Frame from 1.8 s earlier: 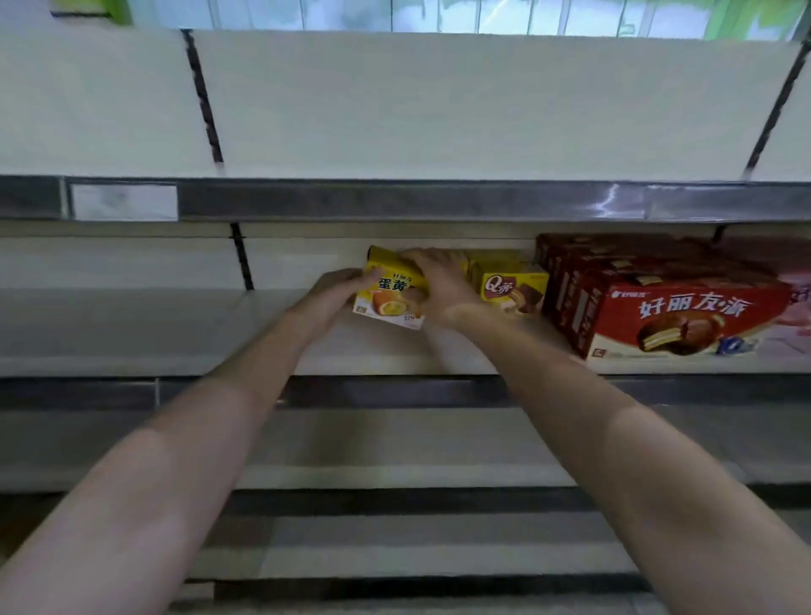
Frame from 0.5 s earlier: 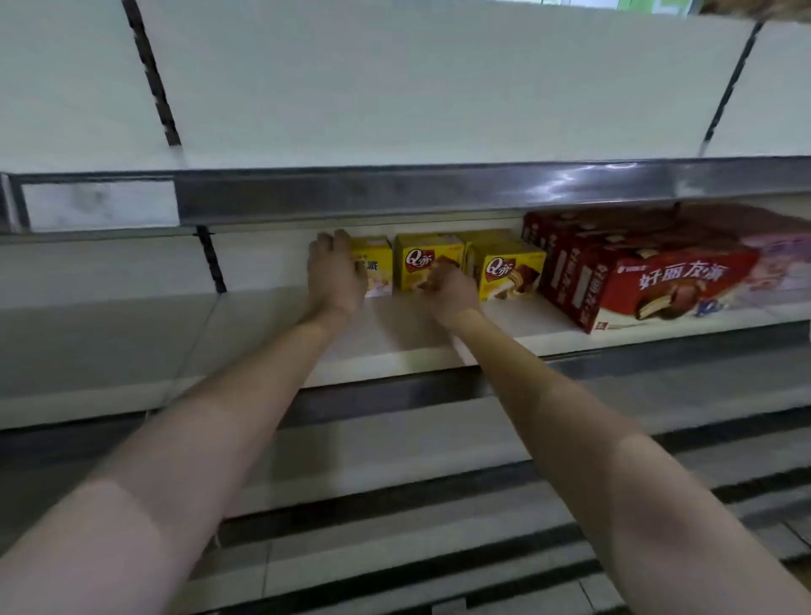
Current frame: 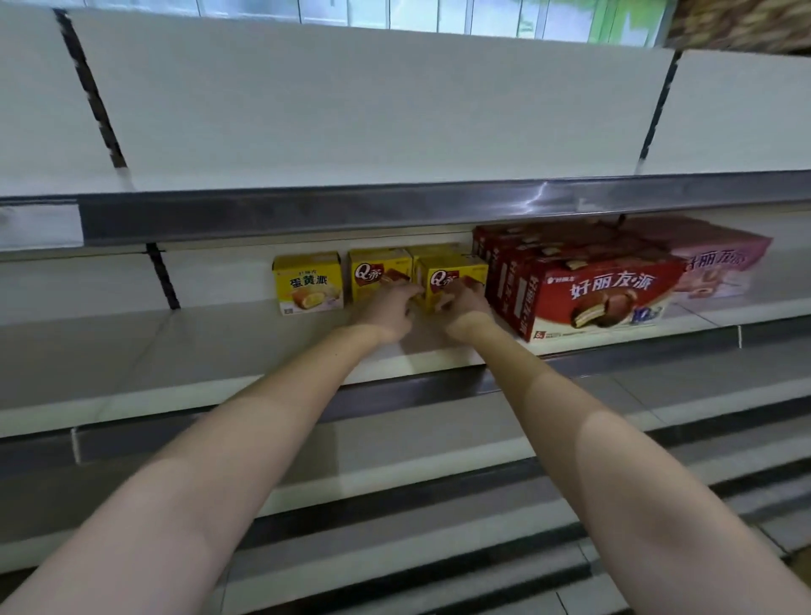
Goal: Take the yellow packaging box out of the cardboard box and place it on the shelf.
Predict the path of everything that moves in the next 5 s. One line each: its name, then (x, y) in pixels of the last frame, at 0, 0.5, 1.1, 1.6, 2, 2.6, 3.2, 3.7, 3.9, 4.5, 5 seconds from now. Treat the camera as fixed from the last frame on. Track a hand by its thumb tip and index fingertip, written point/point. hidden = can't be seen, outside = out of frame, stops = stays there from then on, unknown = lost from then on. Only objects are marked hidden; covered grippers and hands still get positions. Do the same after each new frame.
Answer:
left hand: (407, 309)/(422, 287) (479, 317)/(487, 319) outside outside unknown
right hand: (438, 308)/(443, 291) (491, 317)/(486, 306) outside unknown

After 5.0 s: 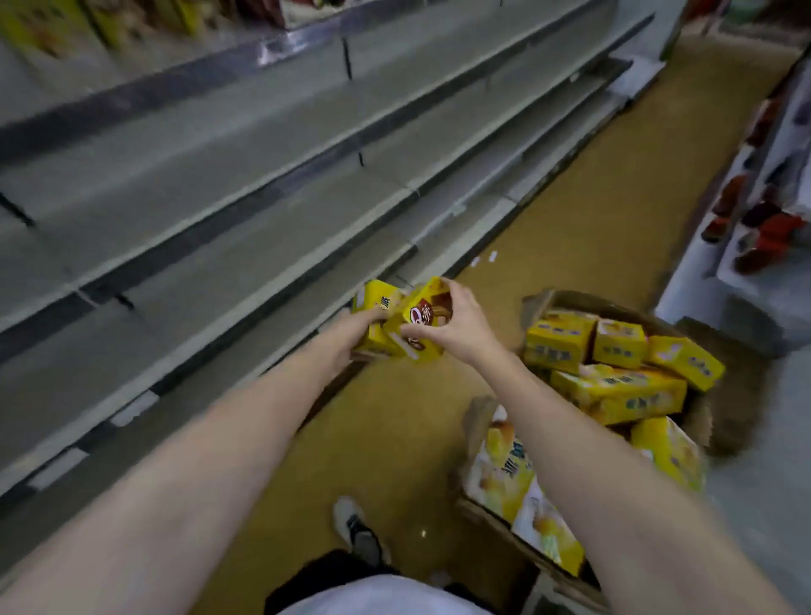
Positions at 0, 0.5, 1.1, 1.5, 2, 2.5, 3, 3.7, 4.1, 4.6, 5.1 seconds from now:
small yellow egg-yolk pie box: (379, 314) (261, 256) (209, 90) (125, 2) outside (90, 37) (95, 30) (66, 33) (64, 20) (71, 18) (68, 10)
yellow Q chocolate cake box: (422, 320) (305, 256) (261, 99) (202, 8) outside (166, 4) (170, 9) (141, 8) (134, 0) outside outside
left hand: (395, 313)/(380, 319) (276, 251)/(257, 251) (230, 94)/(173, 53) outside outside (83, 28)/outside (85, 18)/outside (47, 26)/outside (55, 21)/(30, 1) (63, 17)/outside (59, 26)/(30, 1)
right hand: (400, 328)/(440, 282) (283, 267)/(321, 229) (247, 134)/(271, 63) (177, 30)/outside outside outside (146, 8)/outside (123, 32)/outside (116, 25)/outside (127, 26)/outside (165, 39)/(147, 1)

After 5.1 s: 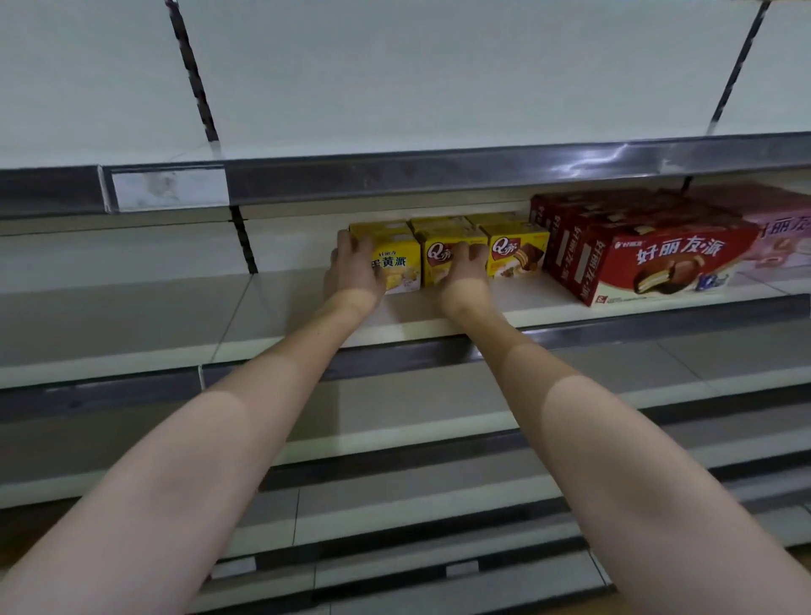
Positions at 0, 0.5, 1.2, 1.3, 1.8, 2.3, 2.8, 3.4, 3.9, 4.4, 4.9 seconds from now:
small yellow egg-yolk pie box: hidden hidden hidden hidden hidden hidden hidden hidden outside outside (336, 468)
small yellow egg-yolk pie box: hidden hidden hidden hidden hidden hidden hidden hidden outside outside (343, 526)
left hand: (378, 268)/(369, 247) (444, 307)/(447, 316) outside outside unknown
right hand: (456, 288)/(459, 254) (501, 309)/(499, 305) outside outside unknown

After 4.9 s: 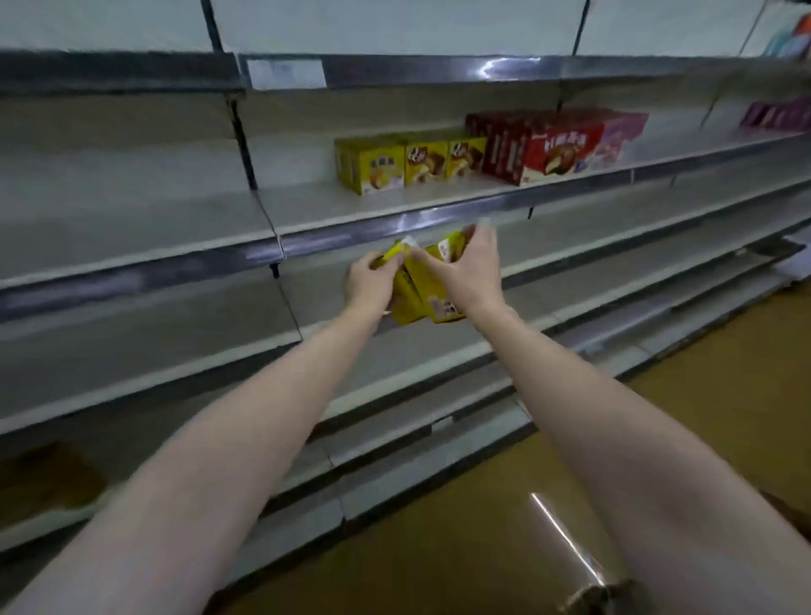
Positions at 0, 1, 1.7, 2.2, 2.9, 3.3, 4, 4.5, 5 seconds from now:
small yellow egg-yolk pie box: (402, 284) (322, 189) (278, 179) (278, 186) (268, 176) (268, 172) (238, 189) (243, 188) (264, 176)
small yellow egg-yolk pie box: (440, 279) (352, 164) (339, 161) (334, 180) (331, 182) (330, 182) (314, 170) (306, 172) (299, 193)
left hand: (404, 248)/(396, 260) (303, 162)/(307, 176) (254, 193)/(256, 186) (275, 209)/(241, 173) (273, 198)/(225, 174) (260, 179)/(234, 155) (229, 203)/(196, 189) (225, 193)/(206, 192) (242, 160)/(238, 182)
right hand: (413, 248)/(459, 243) (355, 180)/(375, 156) (337, 152)/(362, 155) (346, 151)/(358, 168) (331, 184)/(357, 164) (327, 184)/(355, 164) (327, 159)/(338, 172) (321, 159)/(336, 160) (318, 163)/(312, 153)

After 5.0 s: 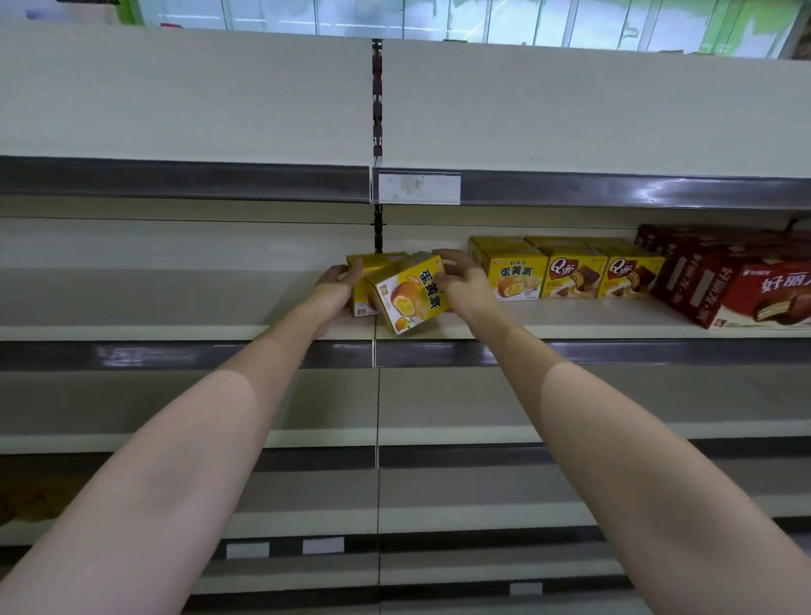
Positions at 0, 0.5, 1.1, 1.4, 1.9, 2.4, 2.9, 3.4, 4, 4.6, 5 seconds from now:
small yellow egg-yolk pie box: (374, 279) (383, 268) (383, 268) (383, 268) (383, 268) (387, 259) (436, 245) (443, 243) (451, 243) stops
small yellow egg-yolk pie box: (411, 294) (419, 301) (412, 291) (414, 293) (405, 292) (396, 299) (437, 281) (443, 274) (455, 274) stops
left hand: (362, 256)/(357, 271) (394, 267)/(361, 283) (396, 278)/(389, 288) (394, 307)/(373, 281) (383, 316)/(366, 290) (382, 319)/(365, 278) (431, 290)/(428, 262) (435, 284)/(423, 258) (448, 280)/(437, 266) (441, 275)/(436, 260) (446, 274)/(447, 262)
right hand: (438, 269)/(435, 256) (442, 264)/(444, 274) (457, 293)/(450, 267) (448, 287)/(441, 278) (442, 306)/(439, 277) (420, 304)/(419, 257) (460, 283)/(465, 245) (467, 273)/(474, 244) (499, 284)/(511, 277) (497, 291)/(513, 266) (493, 287)/(512, 265)

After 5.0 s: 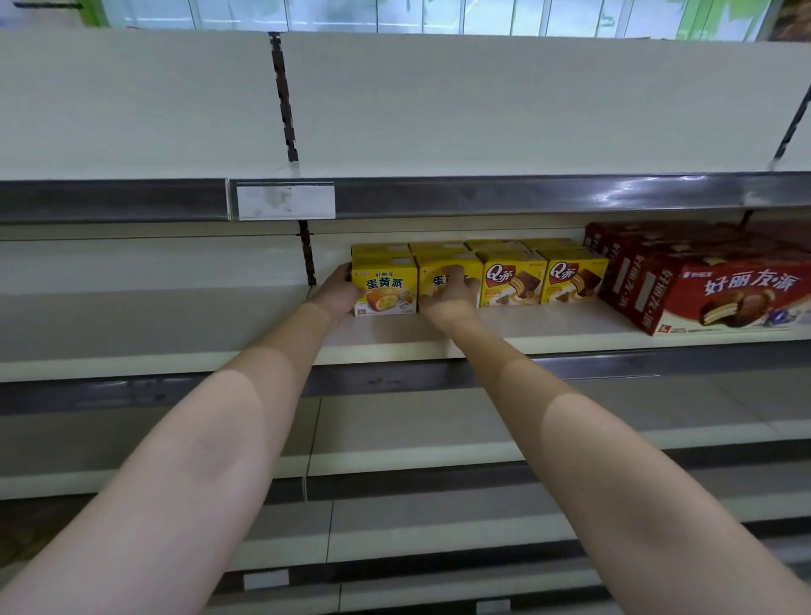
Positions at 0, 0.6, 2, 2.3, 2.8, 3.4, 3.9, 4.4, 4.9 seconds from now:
left hand: (373, 287)/(376, 274) (385, 312)/(391, 311) unknown
right hand: (421, 300)/(444, 275) (439, 304)/(442, 300) unknown

